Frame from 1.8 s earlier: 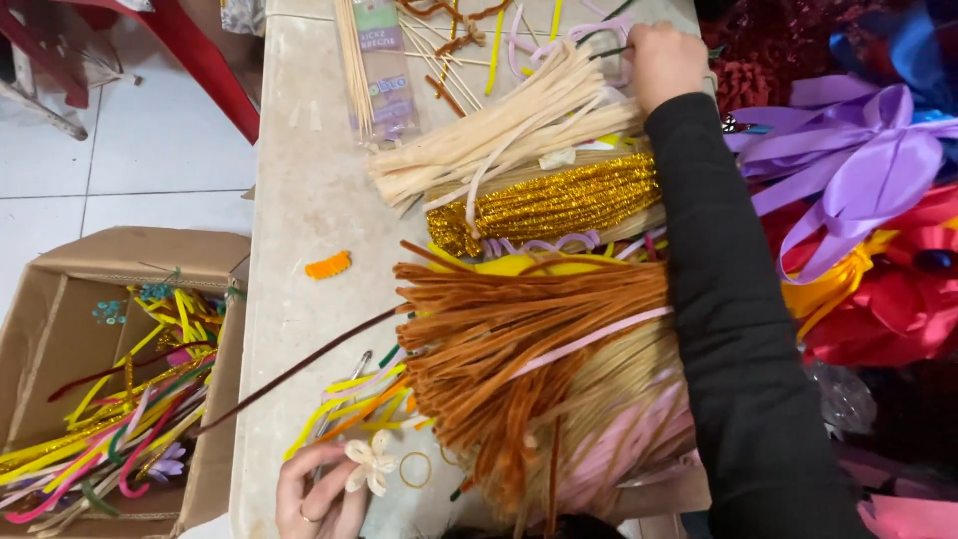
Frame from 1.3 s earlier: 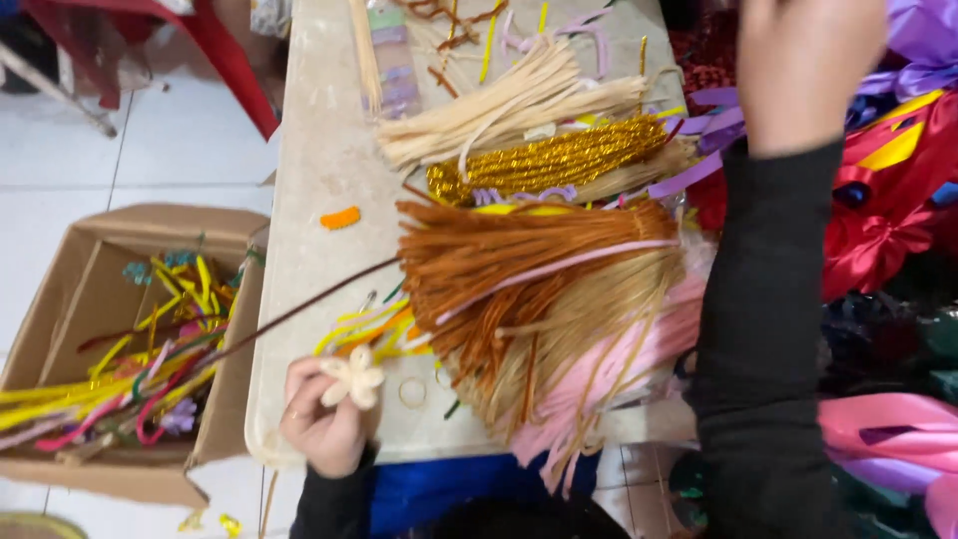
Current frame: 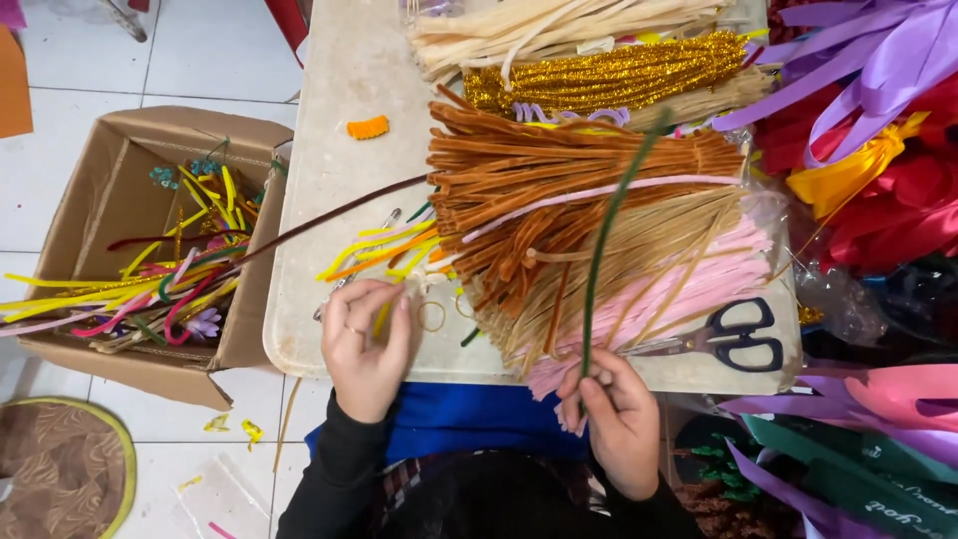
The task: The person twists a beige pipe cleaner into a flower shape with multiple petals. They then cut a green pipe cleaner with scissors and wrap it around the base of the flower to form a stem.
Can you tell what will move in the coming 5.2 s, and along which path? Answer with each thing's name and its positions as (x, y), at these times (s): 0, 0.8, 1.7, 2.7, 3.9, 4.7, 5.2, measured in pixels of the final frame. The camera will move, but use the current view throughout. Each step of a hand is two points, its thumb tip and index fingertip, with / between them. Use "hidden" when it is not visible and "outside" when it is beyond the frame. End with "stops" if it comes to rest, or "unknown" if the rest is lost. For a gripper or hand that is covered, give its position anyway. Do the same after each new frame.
dark green pipe cleaner: (603, 240) (510, 407) (548, 440) (545, 388) (455, 403) (486, 360) (573, 300)
dark-handled scissors: (718, 340) (718, 340) (718, 340) (718, 340) (717, 347) (693, 433) (638, 430)
left hand: (406, 298)/(403, 289) (424, 300)/(455, 321) (522, 361)/(547, 375) (532, 351)/(568, 351) (406, 302)/(426, 334) (422, 257)/(444, 292) (547, 164)/(568, 201)
right hand: (584, 383)/(579, 348) (639, 453)/(609, 467) (590, 409)/(579, 407) (549, 393)/(549, 386) (728, 377)/(722, 323) (709, 495)/(718, 420) (598, 461)/(631, 393)

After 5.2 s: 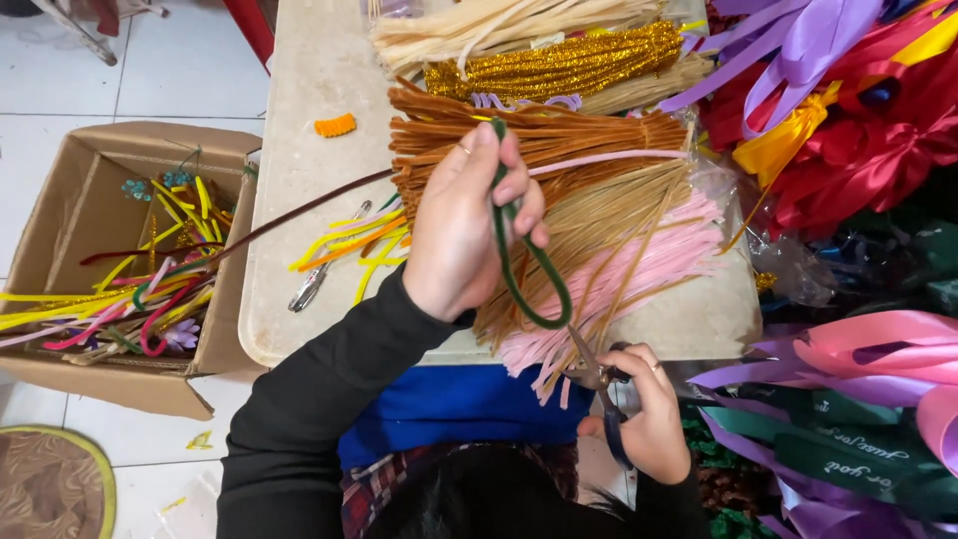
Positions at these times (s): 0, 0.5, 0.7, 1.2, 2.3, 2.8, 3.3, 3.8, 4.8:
beige pipe cleaner flower: (411, 274) (411, 274) (411, 274) (411, 274) (411, 274) (411, 274) (411, 274) (438, 299) (507, 362)
dark green pipe cleaner: (524, 255) (537, 279) (543, 284) (562, 293) (460, 304) (604, 349) (648, 384) (646, 392) (517, 380)
short dark green pipe cleaner piece: hidden hidden hidden hidden (461, 285) (379, 291) (399, 261) (381, 265) (381, 265)
dark-handled scissors: (605, 389) (591, 389) (592, 388) (587, 403) (681, 312) (698, 316) stops
left hand: (490, 129)/(511, 161) (538, 153)/(548, 183) (550, 163)/(558, 192) (559, 177)/(570, 203) (464, 237)/(493, 233) (396, 307)/(427, 308) (383, 250)/(361, 214) (423, 301)/(409, 285) (500, 389)/(505, 380)
right hand: (573, 427)/(600, 360) (563, 437)/(590, 356) (567, 443)/(586, 357) (559, 435)/(561, 370) (698, 316)/(691, 288) (613, 353)/(607, 335) (716, 445)/(654, 394) (656, 392)/(649, 391) (526, 391)/(525, 380)

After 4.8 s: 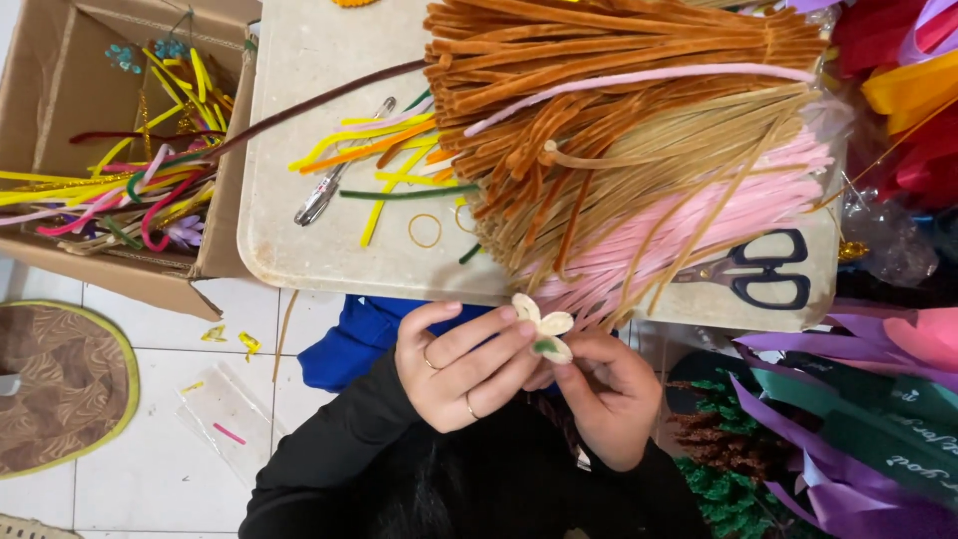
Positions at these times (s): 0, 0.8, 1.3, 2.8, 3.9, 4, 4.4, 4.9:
beige pipe cleaner flower: (542, 329) (526, 345) (532, 338) outside (772, 20) (770, 43) (782, 82) (760, 112)
dark green pipe cleaner: (548, 347) (529, 353) (544, 354) outside (785, 17) (784, 45) (809, 85) (797, 116)
left hand: (531, 363)/(538, 352) (522, 349)/(534, 330) (539, 344)/(546, 324) outside (768, 7)/outside (770, 29)/outside (772, 77)/(798, 25) (762, 123)/(770, 75)
right hand: (558, 362)/(558, 348) (548, 362)/(566, 352) (551, 371)/(560, 341) outside outside outside outside outside

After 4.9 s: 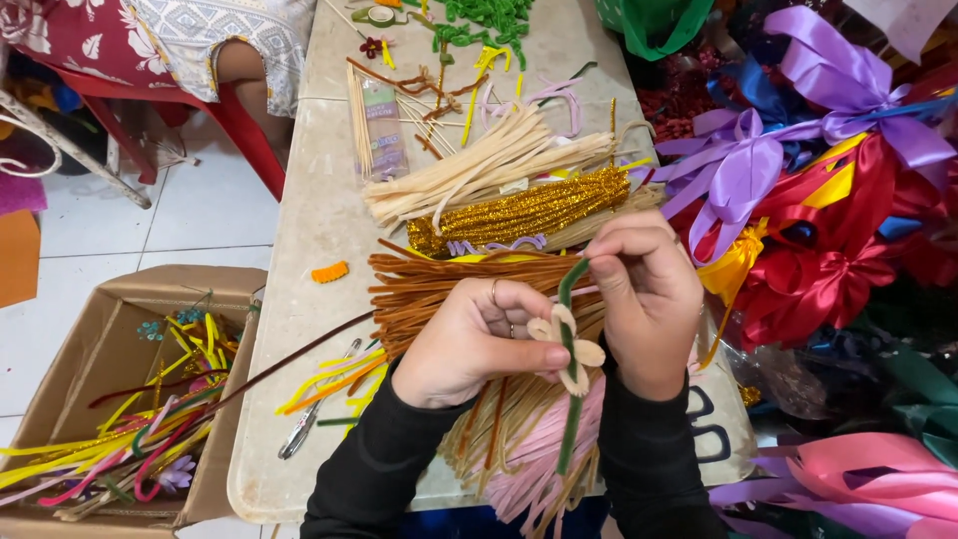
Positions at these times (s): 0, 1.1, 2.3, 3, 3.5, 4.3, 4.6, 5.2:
beige pipe cleaner flower: (566, 349) (551, 343) (568, 424) (567, 501) (572, 510) (566, 494) (573, 461) (565, 464)
dark green pipe cleaner: (570, 359) (555, 346) (571, 378) (571, 425) (571, 426) (563, 402) (560, 362) (557, 380)
left hand: (564, 359)/(563, 328) (545, 352)/(567, 304) (576, 452)/(602, 432) (547, 495)/(592, 491) (542, 497)/(597, 496) (552, 483)/(592, 489) (565, 453)/(609, 438) (557, 449)/(593, 448)
right hand: (589, 249)/(586, 249) (566, 356)/(560, 317) (554, 348)/(542, 351) (563, 384)/(547, 388) (561, 383)/(549, 394) (582, 380)/(597, 298) (585, 354)/(549, 285) (556, 345)/(550, 358)

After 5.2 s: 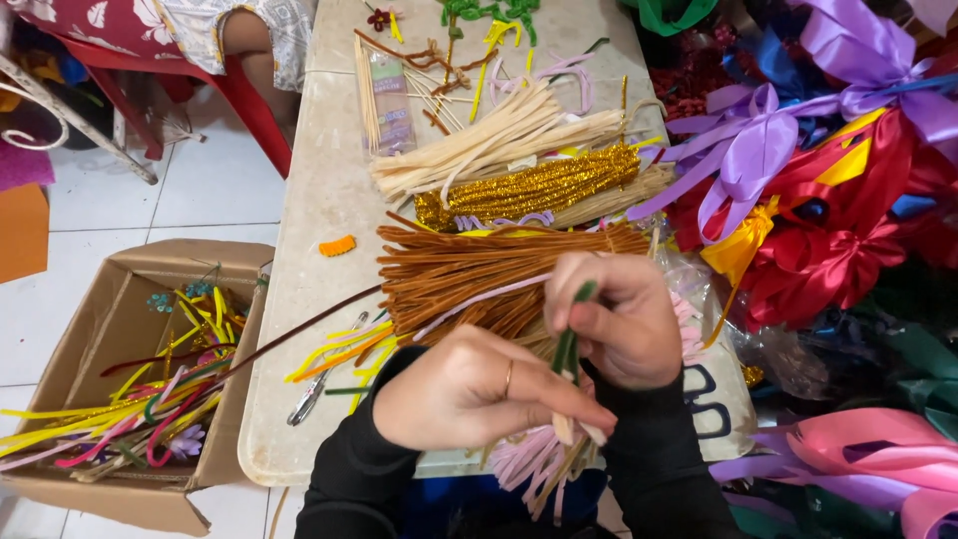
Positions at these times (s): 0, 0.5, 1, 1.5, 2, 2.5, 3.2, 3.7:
beige pipe cleaner flower: (575, 425) (552, 446) (536, 468) (511, 467) (530, 471) (532, 411) (557, 378) (542, 332)
dark green pipe cleaner: (569, 344) (559, 379) (548, 415) (558, 397) (539, 393) (555, 327) (559, 370) (550, 328)
left hand: (567, 410)/(603, 410) (542, 435)/(578, 441) (523, 451)/(567, 456) (498, 451)/(545, 468) (522, 452)/(558, 466) (531, 413)/(566, 414) (520, 388)/(549, 258) (546, 351)/(549, 294)
right hand: (569, 309)/(562, 324) (559, 391)/(542, 375) (561, 401)/(557, 384) (596, 446)/(571, 391) (548, 376)/(548, 384) (547, 372)/(534, 338) (559, 348)/(555, 346) (564, 299)/(566, 304)

